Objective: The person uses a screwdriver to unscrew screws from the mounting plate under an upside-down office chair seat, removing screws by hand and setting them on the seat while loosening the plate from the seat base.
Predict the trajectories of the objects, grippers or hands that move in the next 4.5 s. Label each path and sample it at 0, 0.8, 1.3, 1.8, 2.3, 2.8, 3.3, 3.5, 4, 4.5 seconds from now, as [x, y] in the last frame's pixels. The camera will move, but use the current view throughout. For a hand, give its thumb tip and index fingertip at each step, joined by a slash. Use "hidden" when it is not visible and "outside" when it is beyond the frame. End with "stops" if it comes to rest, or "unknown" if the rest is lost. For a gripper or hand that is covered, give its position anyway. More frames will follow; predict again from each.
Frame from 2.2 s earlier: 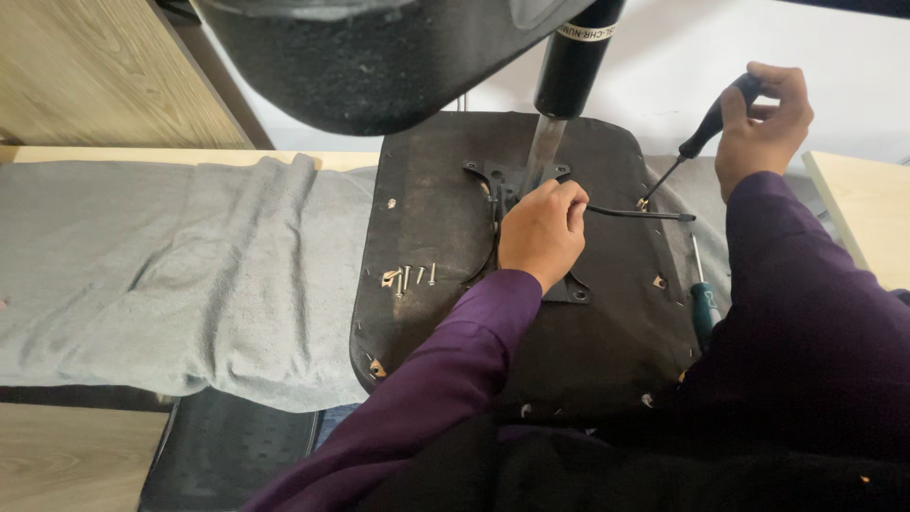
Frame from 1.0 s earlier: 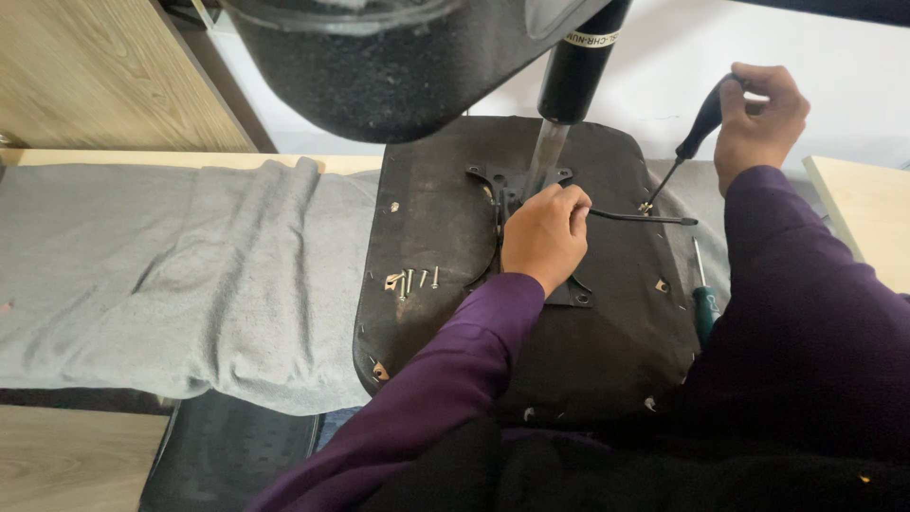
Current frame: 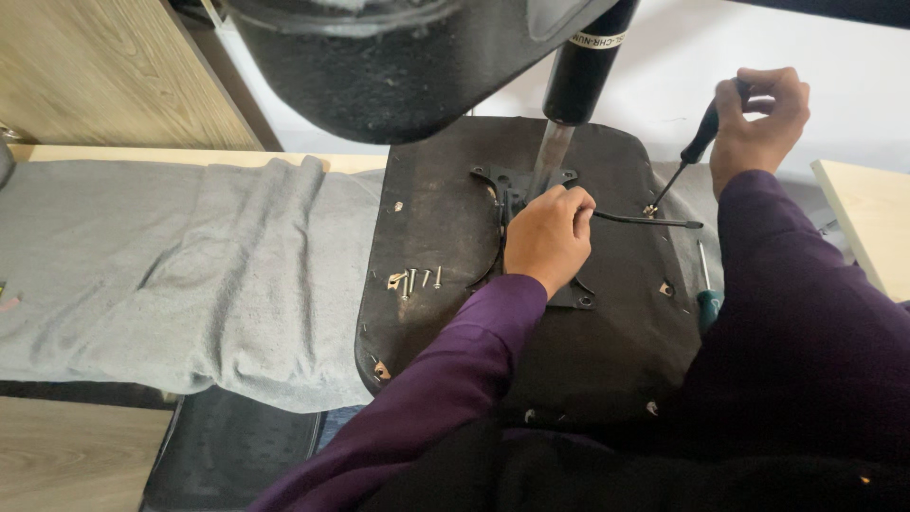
right hand: [726, 96]/[742, 85] [744, 96]/[752, 88] [747, 98]/[752, 90] [733, 100]/[754, 89] stops

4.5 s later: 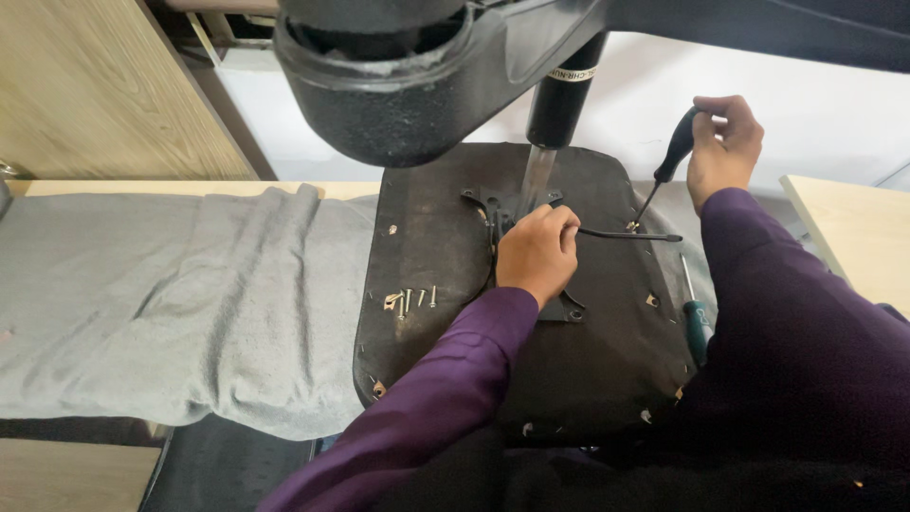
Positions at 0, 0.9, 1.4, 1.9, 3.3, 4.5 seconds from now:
right hand: [697, 116]/[695, 109] [700, 122]/[711, 115] [702, 123]/[704, 115] [707, 118]/[705, 114] [713, 121]/[715, 119] [688, 121]/[696, 116]

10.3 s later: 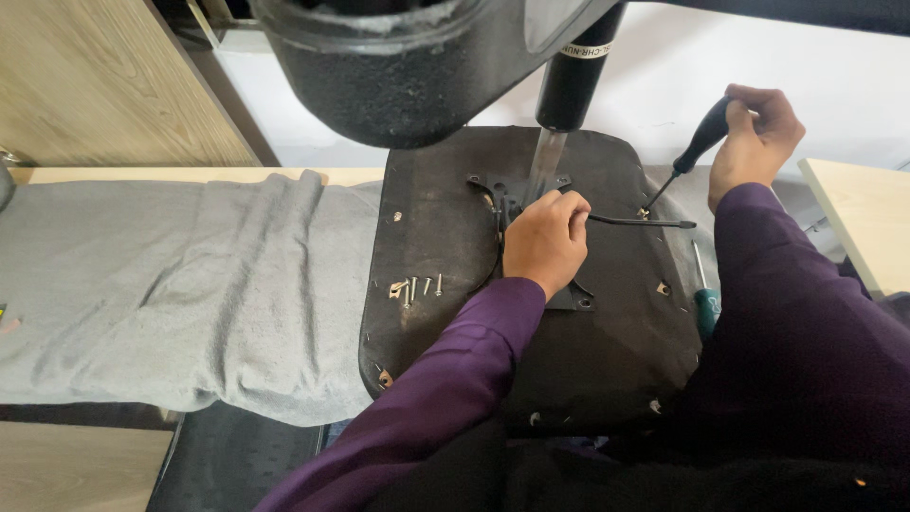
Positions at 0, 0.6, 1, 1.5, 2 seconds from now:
right hand: [733, 103]/[728, 98] [732, 111]/[734, 104] [716, 105]/[726, 107] [724, 107]/[724, 105] [716, 114]/[728, 108]

